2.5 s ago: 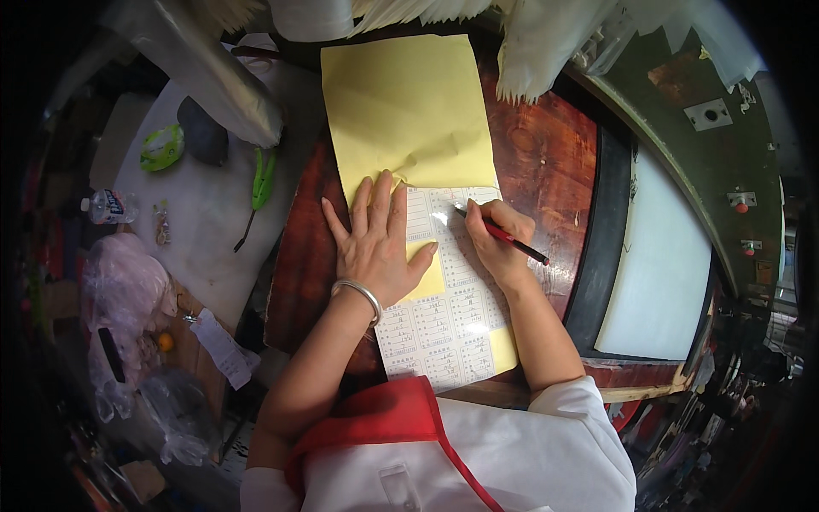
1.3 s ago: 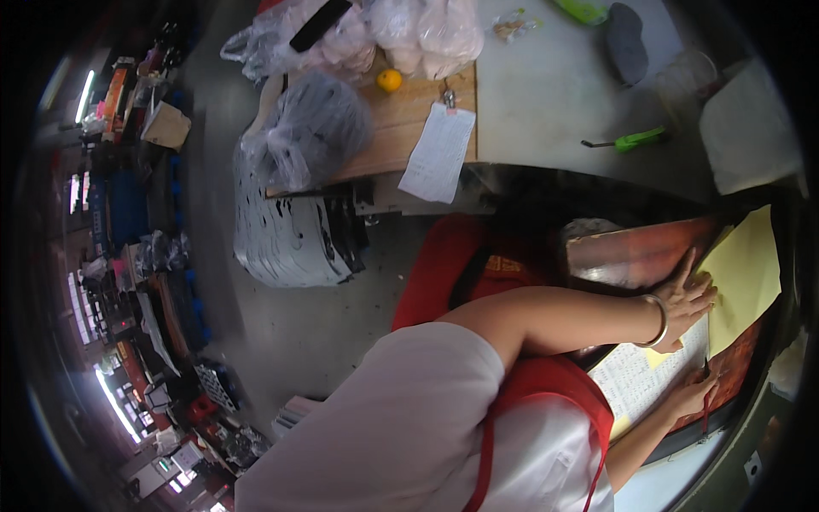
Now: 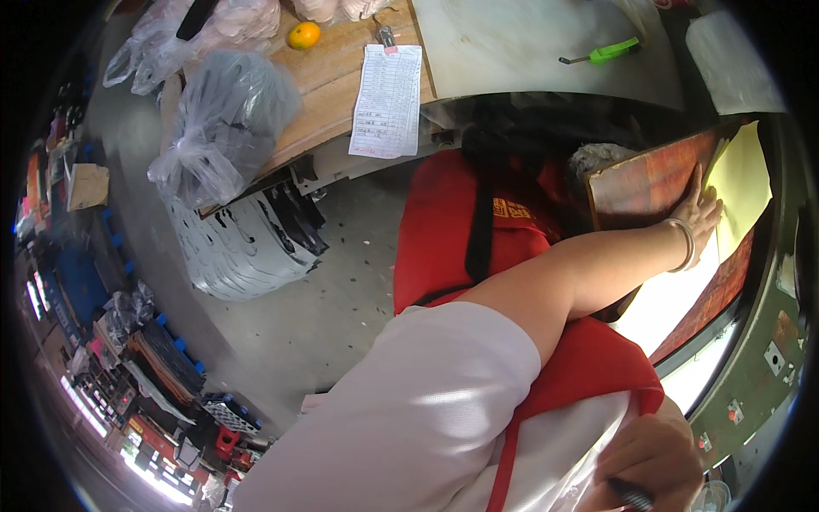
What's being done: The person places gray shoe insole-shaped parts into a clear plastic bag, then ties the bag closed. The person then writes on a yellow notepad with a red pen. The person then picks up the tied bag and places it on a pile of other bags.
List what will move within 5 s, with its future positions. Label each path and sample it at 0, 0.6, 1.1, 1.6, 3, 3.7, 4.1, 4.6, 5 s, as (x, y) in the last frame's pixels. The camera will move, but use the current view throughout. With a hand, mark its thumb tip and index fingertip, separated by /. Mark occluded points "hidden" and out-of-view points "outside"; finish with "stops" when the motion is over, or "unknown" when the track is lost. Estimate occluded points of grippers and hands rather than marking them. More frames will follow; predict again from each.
red pen: (632, 494) hidden hidden (755, 368) (694, 293) (693, 293) (691, 296) (702, 299) (650, 322)
right hand: outside outside outside (764, 387)/(745, 382) (703, 256)/(694, 274) (701, 259)/(693, 275) (701, 261)/(692, 277) (707, 267)/(697, 279) (663, 285)/(677, 273)

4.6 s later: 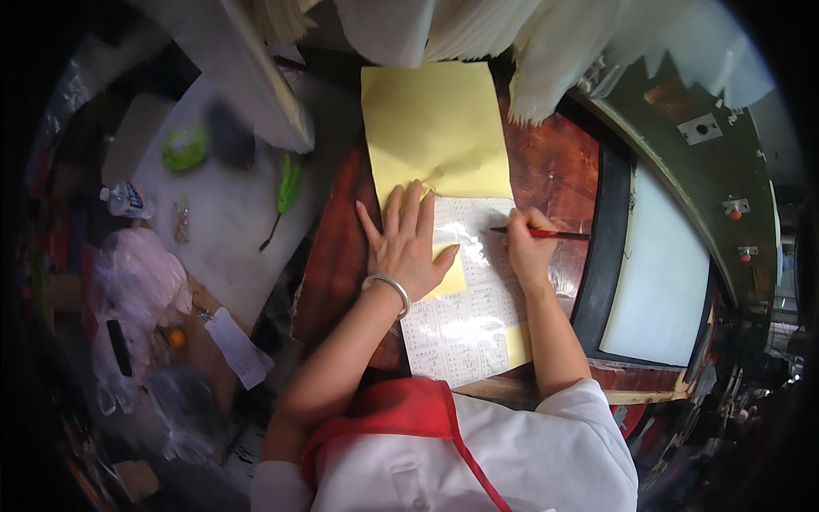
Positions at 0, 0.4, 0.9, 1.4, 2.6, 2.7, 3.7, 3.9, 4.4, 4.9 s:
red pen: (543, 233) (477, 334) (463, 339) (462, 339) (477, 375) (477, 376) (482, 373) (486, 369) (504, 358) (467, 332)
white sticker label: (482, 265) (482, 265) (482, 265) (482, 265) (482, 265) (482, 265) (480, 260) (477, 267) (376, 252) (230, 377)
left hand: (449, 246)/(424, 196) (442, 238)/(446, 225) (442, 233)/(438, 229) (440, 232)/(440, 222) (445, 281)/(441, 279) (445, 281)/(443, 278) (453, 281)/(452, 279) (458, 273)/(458, 268) (362, 244)/(364, 240) (233, 373)/(234, 366)
right hand: (513, 208)/(515, 230) (453, 300)/(455, 277) (437, 307)/(448, 296) (438, 307)/(450, 297) (458, 340)/(460, 331) (458, 340)/(460, 331) (459, 337)/(461, 329) (462, 334)/(464, 326) (483, 319)/(472, 313) (429, 318)/(429, 307)

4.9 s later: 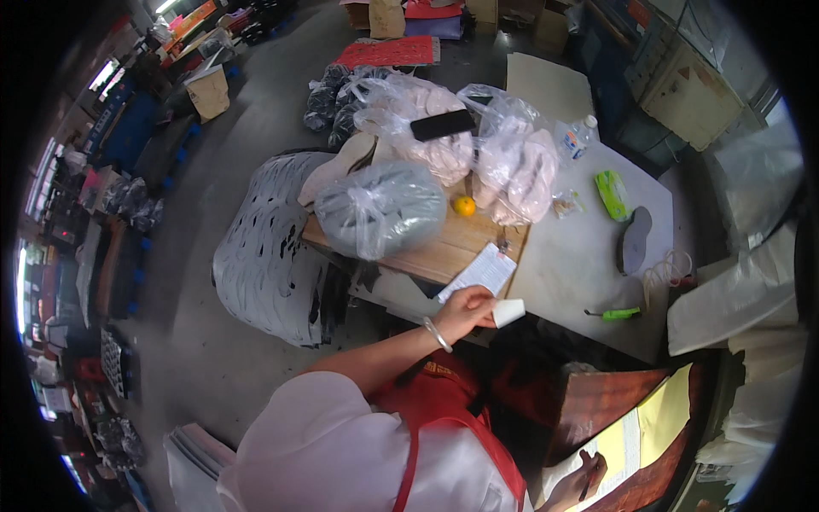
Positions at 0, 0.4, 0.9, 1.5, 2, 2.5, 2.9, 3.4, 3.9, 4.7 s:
red pen: (587, 481) (492, 390) (477, 323) (497, 327) (416, 201) (363, 125) (386, 125) (371, 120) (367, 113) (380, 119)
clear bag of gray insoles: (380, 209) (380, 209) (378, 203) (386, 212) (322, 172) (242, 169) (255, 176) (320, 96) (369, 98) (360, 104)
white sticker label: (508, 311) (418, 201) (401, 182) (412, 196) (326, 124) (243, 143) (253, 158) (321, 78) (374, 81) (369, 88)
left hand: (493, 303)/(493, 301) (426, 239)/(425, 224) (395, 227)/(391, 194) (389, 222)/(381, 216) (342, 178)/(337, 190) (233, 195)/(226, 207) (244, 196)/(240, 206) (321, 119)/(315, 129) (383, 121)/(378, 123) (308, 217)/(311, 215)
right hand: (592, 458)/(592, 454) (509, 377)/(510, 372) (485, 326)/(487, 324) (502, 329)/(504, 326) (470, 293)/(469, 293) (358, 117)/(359, 114) (386, 116)/(388, 110) (382, 121)/(384, 115) (378, 122)/(380, 116) (385, 114)/(385, 107)

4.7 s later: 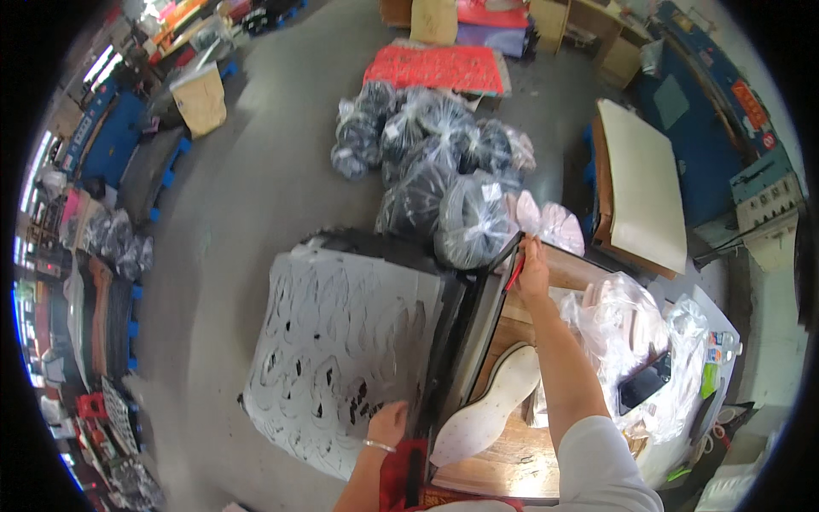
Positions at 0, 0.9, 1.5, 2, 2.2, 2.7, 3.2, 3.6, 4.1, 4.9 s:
red pen: (516, 269) (567, 456) stops
left hand: (404, 410)/(406, 404) (431, 464)/(435, 451) (468, 469)/(474, 458) (510, 432)/(520, 425) (535, 470)/(542, 467) outside outside outside outside outside
right hand: (520, 255)/(522, 243) (541, 496)/(546, 484) outside outside outside outside outside outside unknown

